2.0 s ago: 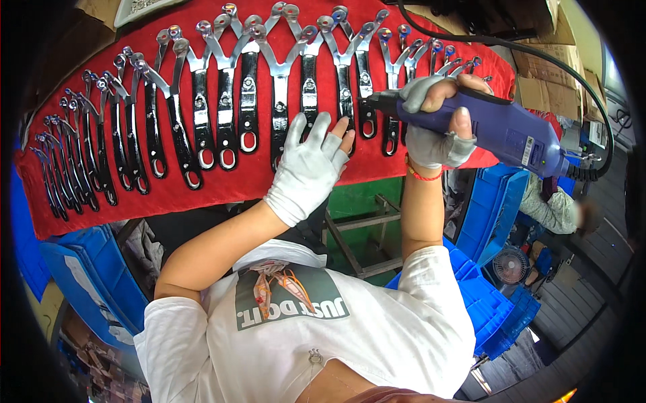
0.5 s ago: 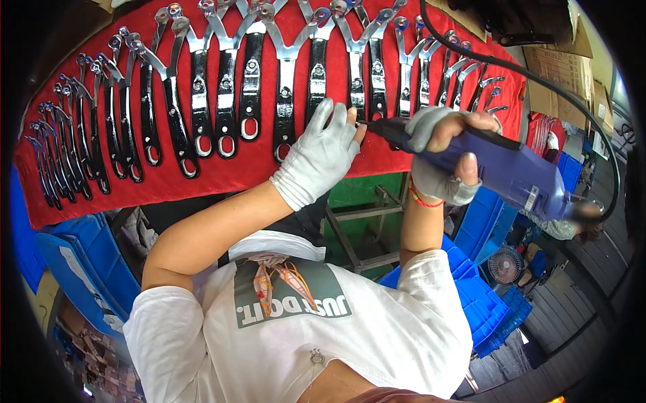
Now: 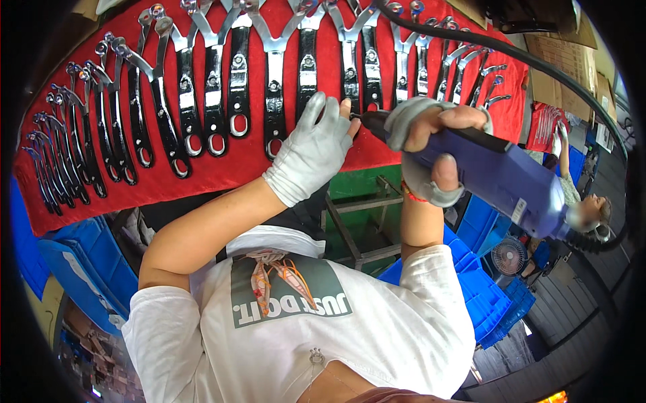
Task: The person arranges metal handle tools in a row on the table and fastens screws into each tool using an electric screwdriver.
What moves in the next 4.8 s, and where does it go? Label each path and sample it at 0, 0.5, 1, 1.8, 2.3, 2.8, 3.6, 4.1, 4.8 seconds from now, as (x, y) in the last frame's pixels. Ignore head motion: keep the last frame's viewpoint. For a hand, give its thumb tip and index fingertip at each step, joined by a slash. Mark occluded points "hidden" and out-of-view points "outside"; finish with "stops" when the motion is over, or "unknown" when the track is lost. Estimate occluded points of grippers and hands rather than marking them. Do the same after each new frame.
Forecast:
purple electric screwdriver: (479, 166) (498, 140) (499, 138) (456, 71) (459, 95) (445, 135) (426, 115) (391, 90) (370, 206)
left hand: (342, 139)/(349, 118) (364, 141)/(376, 107) (367, 140)/(376, 108) (305, 138)/(311, 111) (307, 134)/(313, 109) (309, 134)/(312, 113) (287, 162)/(290, 129) (277, 159)/(284, 131) (282, 156)/(286, 134)
right hand: (445, 169)/(452, 109) (491, 138)/(496, 88) (477, 138)/(481, 84) (421, 60)/(419, 7) (432, 86)/(429, 24) (416, 135)/(417, 63) (390, 113)/(395, 27) (301, 96)/(305, 27) (311, 205)/(320, 121)

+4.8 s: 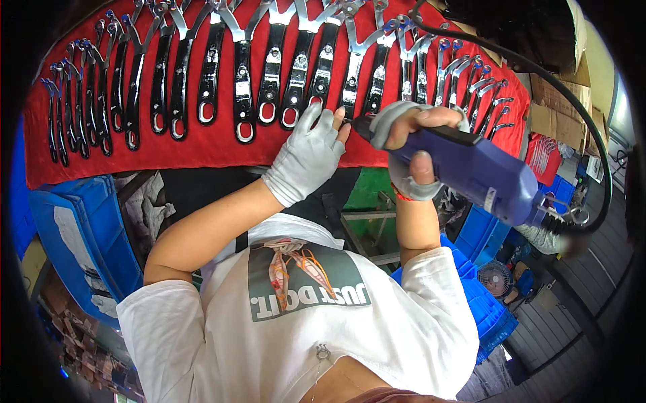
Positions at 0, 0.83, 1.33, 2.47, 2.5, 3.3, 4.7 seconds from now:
purple electric screwdriver: (459, 163) (459, 45) (449, 33) (441, 79) (446, 71) (419, 38) (405, 26)
left hand: (335, 144)/(342, 126) (316, 115)/(323, 92) (316, 114)/(325, 90) (314, 123)/(320, 96) (311, 125)/(317, 95) (296, 130)/(300, 104) (289, 132)/(290, 97)
right hand: (421, 159)/(427, 107) (429, 27)/outside (409, 23)/outside (406, 73)/(403, 21) (412, 65)/(410, 15) (386, 33)/outside (375, 20)/outside

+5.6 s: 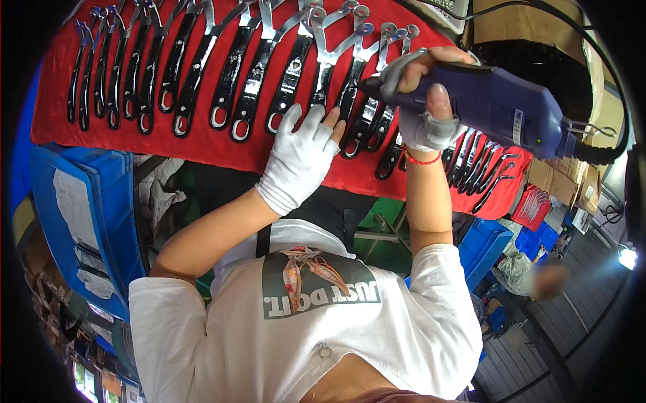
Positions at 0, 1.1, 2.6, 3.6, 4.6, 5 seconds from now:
purple electric screwdriver: (474, 101) (464, 129) (438, 106) (452, 110) (400, 39) (397, 90)
left hand: (331, 151)/(340, 124) (323, 162)/(330, 130) (309, 154)/(315, 128) (306, 153)/(309, 126) (288, 131)/(289, 102) (285, 136)/(288, 107)
right hand: (433, 96)/(437, 49) (444, 127)/(449, 65) (393, 101)/(398, 48) (419, 107)/(417, 41) (344, 42)/outside (352, 99)/(357, 35)

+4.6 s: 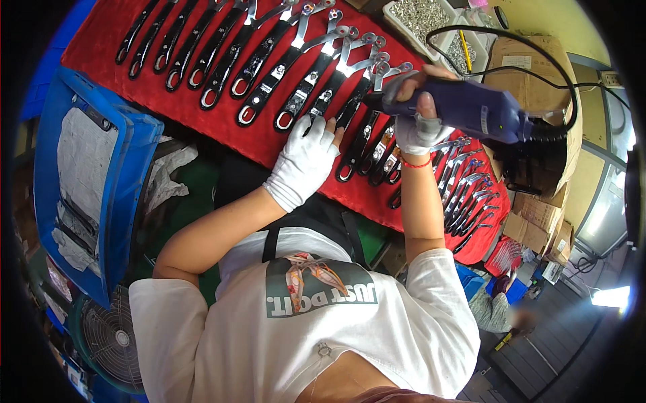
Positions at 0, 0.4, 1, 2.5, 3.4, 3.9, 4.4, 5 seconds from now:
purple electric screwdriver: (454, 108) (449, 138) (442, 150) (413, 122) (416, 64) (411, 60) (412, 59) (385, 89)
left hand: (331, 152)/(339, 128) (328, 155)/(336, 131) (328, 158)/(335, 134) (305, 152)/(309, 129) (289, 141)/(298, 112) (289, 138)/(298, 109) (289, 139)/(299, 110) (293, 133)/(296, 110)
right hand: (424, 100)/(433, 67) (427, 137)/(429, 97) (420, 150)/(420, 104) (388, 130)/(382, 78) (401, 59)/(397, 19) (409, 57)/(408, 16) (418, 60)/(403, 15) (377, 97)/(365, 39)

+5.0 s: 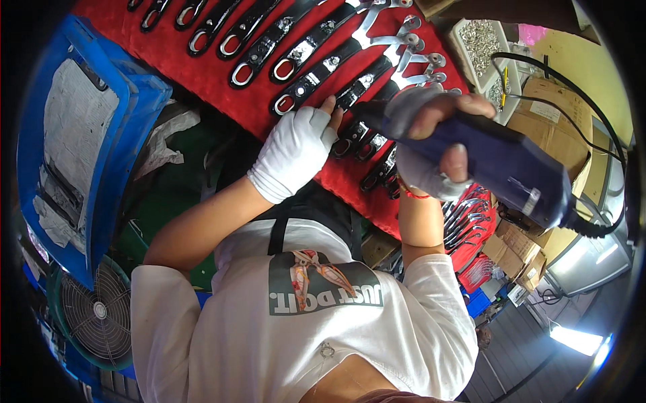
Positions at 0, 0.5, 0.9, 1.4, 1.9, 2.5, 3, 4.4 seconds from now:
purple electric screwdriver: (476, 156) (465, 163) (494, 120) (478, 82) (466, 81) (435, 125) (455, 92) (445, 47)
left hand: (327, 131)/(336, 108) (330, 130)/(332, 107) (315, 141)/(332, 115) (290, 124)/(305, 94) (292, 125)/(305, 94) (290, 124)/(302, 103) (294, 124)/(304, 97) (293, 91)/(298, 65)
right hand: (466, 160)/(473, 93) (433, 169)/(444, 110) (479, 120)/(484, 52) (475, 82)/(470, 21) (431, 75)/(433, 14) (406, 142)/(406, 55) (419, 105)/(421, 27) (404, 47)/outside

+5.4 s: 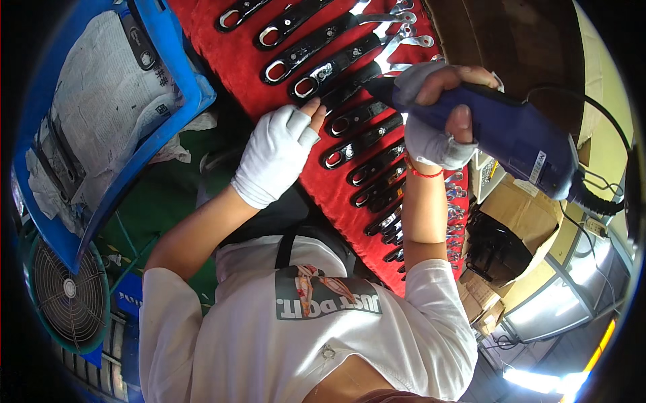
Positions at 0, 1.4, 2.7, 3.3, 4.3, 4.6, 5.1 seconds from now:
purple electric screwdriver: (487, 129) (455, 165) (468, 101) (474, 72) (466, 50) (441, 40) (436, 5)
left hand: (307, 136)/(324, 108) (309, 138)/(319, 115) (315, 103)/(315, 79) (303, 110)/(314, 84) (281, 94)/(301, 61) (289, 89)/(297, 69) (289, 92)/(298, 67)
right hand: (462, 116)/(468, 63) (412, 172)/(424, 102) (443, 100)/(442, 33) (454, 73)/(447, 7) (454, 46)/outside (423, 46)/outside (418, 13)/outside

